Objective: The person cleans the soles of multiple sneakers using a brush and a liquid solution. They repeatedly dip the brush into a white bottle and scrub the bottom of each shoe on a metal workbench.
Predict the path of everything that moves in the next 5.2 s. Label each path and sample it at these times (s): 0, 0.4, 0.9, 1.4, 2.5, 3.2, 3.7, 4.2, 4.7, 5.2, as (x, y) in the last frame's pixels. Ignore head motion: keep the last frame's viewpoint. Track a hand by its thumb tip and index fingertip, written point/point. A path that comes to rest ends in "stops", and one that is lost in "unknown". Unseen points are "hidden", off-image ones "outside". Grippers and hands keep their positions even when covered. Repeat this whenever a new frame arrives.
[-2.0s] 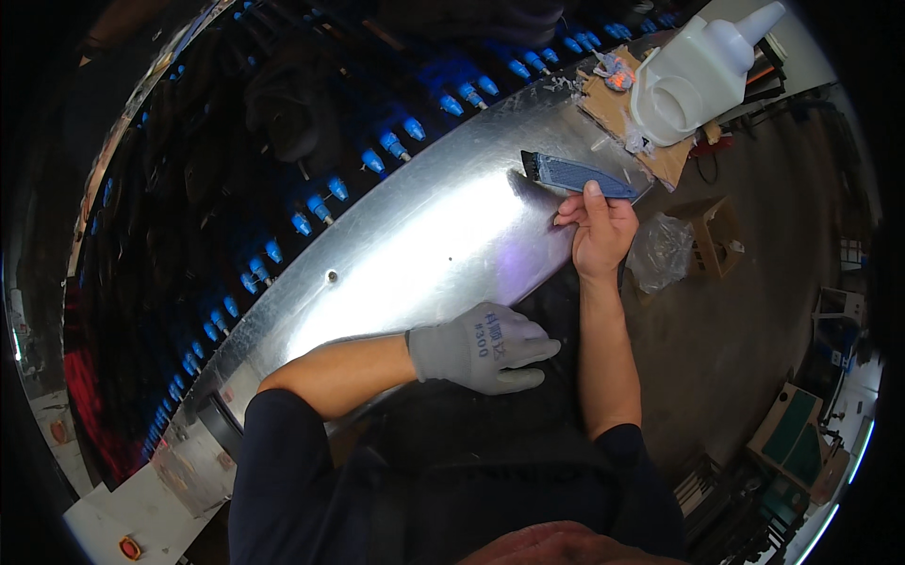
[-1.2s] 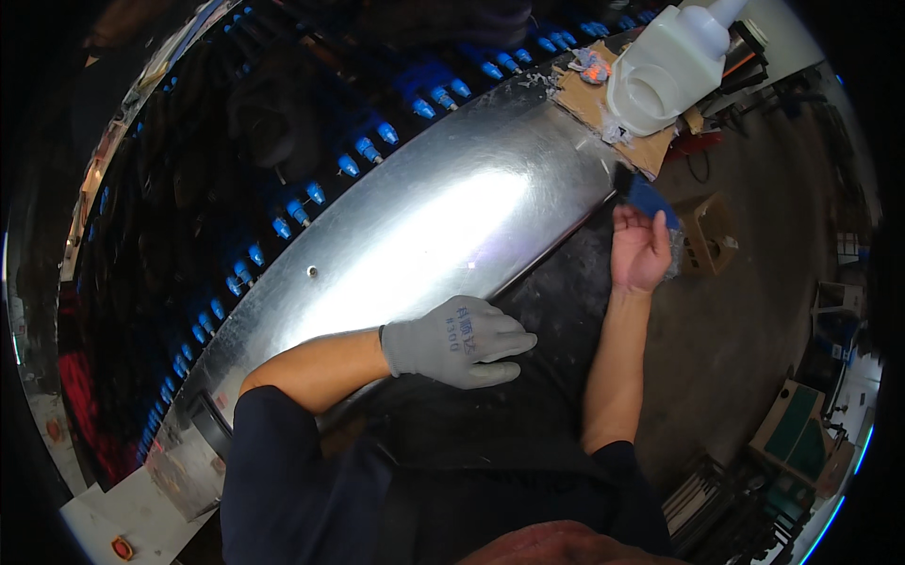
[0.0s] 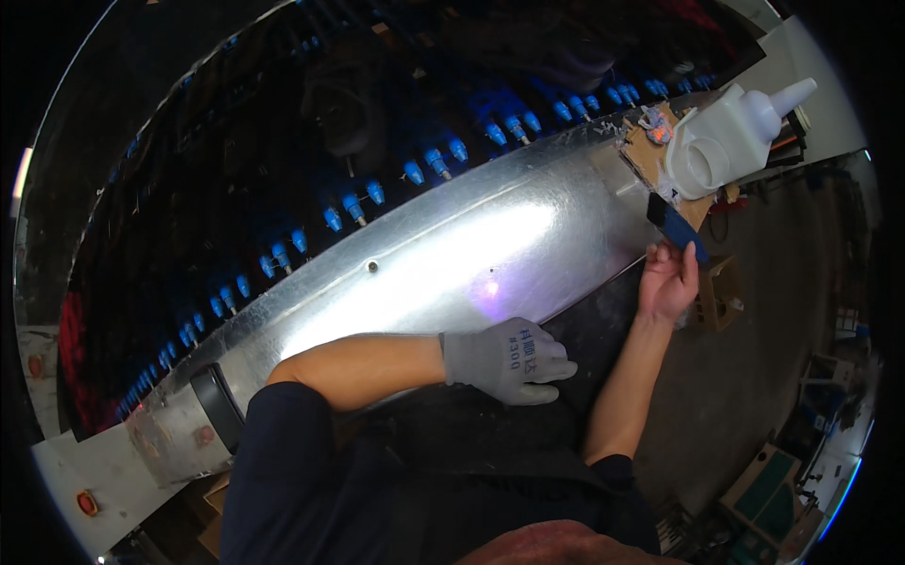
blue-green handled brush: (676, 227) (665, 195) (648, 199) (646, 198) (683, 231) (659, 185) (657, 180) (663, 180) (657, 184) (655, 181)
left hand: (550, 397)/(562, 368) (553, 392)/(568, 364) (554, 395)/(570, 366) (556, 390)/(572, 361) (558, 386)/(579, 359) (569, 383)/(584, 356) (568, 375)/(582, 348) (572, 374)/(587, 348) (574, 372)/(594, 346) (576, 370)/(594, 343)
right hand: (693, 247)/(683, 233) (681, 209)/(673, 201) (663, 213)/(655, 209) (659, 210)/(651, 207) (697, 245)/(693, 230) (677, 196)/(668, 191) (671, 193)/(659, 190) (676, 190)/(661, 188) (666, 192)/(655, 190) (665, 189)/(652, 188)

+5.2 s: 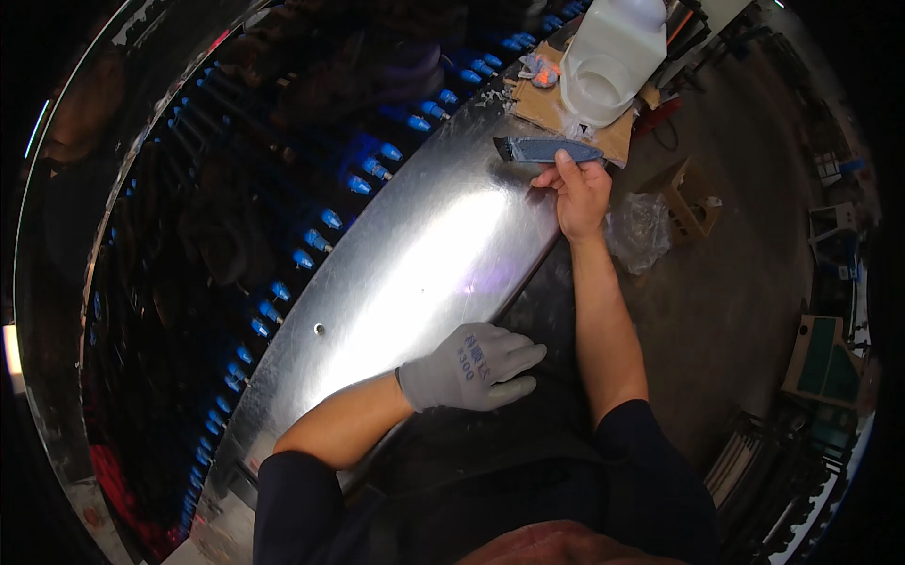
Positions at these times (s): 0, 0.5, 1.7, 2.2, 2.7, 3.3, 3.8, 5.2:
blue-green handled brush: (547, 150) (548, 150) (548, 143) (548, 140) (551, 139) (554, 138) (552, 143) (570, 133)
gray and lavender sneaker: (385, 75) (385, 75) (385, 75) (385, 75) (385, 75) (385, 75) (385, 75) (417, 244)
left hand: (527, 384)/(537, 350) (531, 380)/(541, 348) (534, 370)/(546, 344) (537, 369)/(549, 341) (536, 368)/(548, 338) (545, 364)/(553, 332) (452, 194)/(455, 179) (399, 192)/(425, 208)
right hand: (561, 152)/(549, 158) (560, 150)/(549, 158) (557, 143)/(545, 153) (558, 142)/(547, 150) (560, 140)/(548, 147) (562, 138)/(550, 149) (562, 142)/(548, 153) (578, 136)/(562, 145)

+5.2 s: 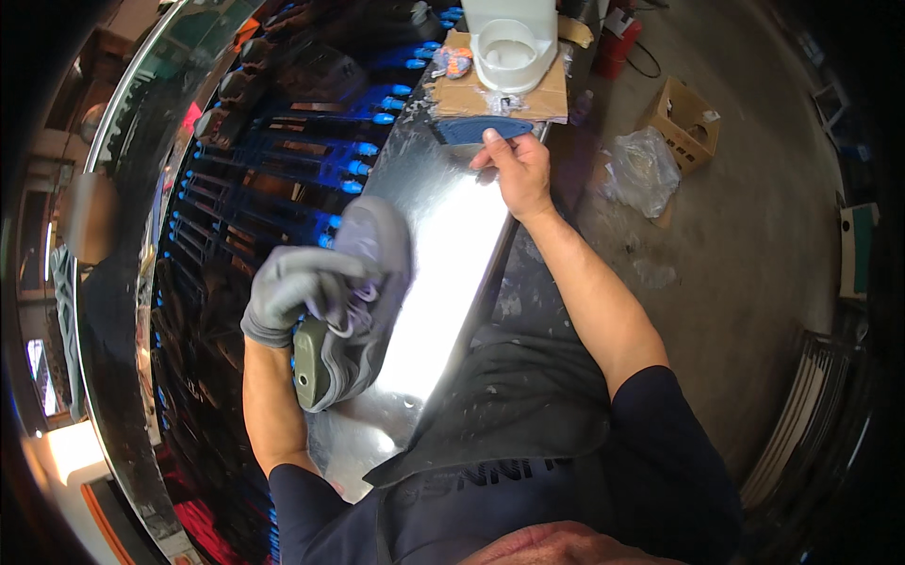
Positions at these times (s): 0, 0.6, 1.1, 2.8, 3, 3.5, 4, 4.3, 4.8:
blue-green handled brush: (481, 130) (486, 131) (498, 122) (565, 36) (525, 132) (485, 252) (494, 224) (496, 202) (506, 161)
gray and lavender sneaker: (356, 304) (357, 311) (328, 305) (414, 259) (405, 262) (403, 253) (408, 252) stops
left hand: (314, 279)/(352, 272) (439, 313)/(399, 249) (364, 272)/(309, 199) (395, 314)/(367, 272) (384, 307)/(359, 270) (400, 304)/(377, 260) (400, 301)/(380, 257) (389, 304)/(371, 262) (385, 316)/(369, 273)
right hand: (487, 130)/(480, 144) (494, 133)/(486, 142) (500, 122)/(491, 126) (574, 40)/(566, 48) (543, 127)/(530, 133) (494, 261)/(488, 240) (503, 236)/(500, 217) (507, 213)/(501, 193) (516, 166)/(508, 165)

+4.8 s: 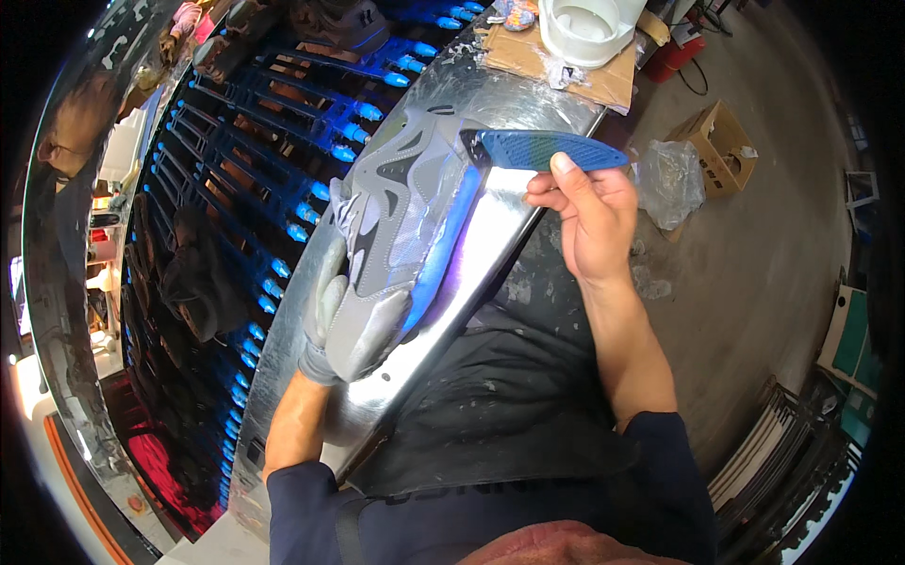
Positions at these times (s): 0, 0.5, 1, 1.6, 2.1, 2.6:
blue-green handled brush: (544, 151) (547, 169) (537, 129) (535, 210) (524, 214) (531, 197)
gray and lavender sneaker: (402, 233) (394, 239) (400, 254) (401, 242) (401, 237) (427, 176)
left hand: (366, 297)/(355, 240) (348, 313)/(339, 259) (332, 312)/(331, 270) (347, 299)/(340, 255) (357, 289)/(348, 247) (414, 247)/(401, 188)
right hand: (556, 161)/(545, 156) (552, 193)/(550, 183) (553, 132)/(544, 133) (544, 223)/(542, 199) (536, 227)/(531, 206) (552, 216)/(536, 207)

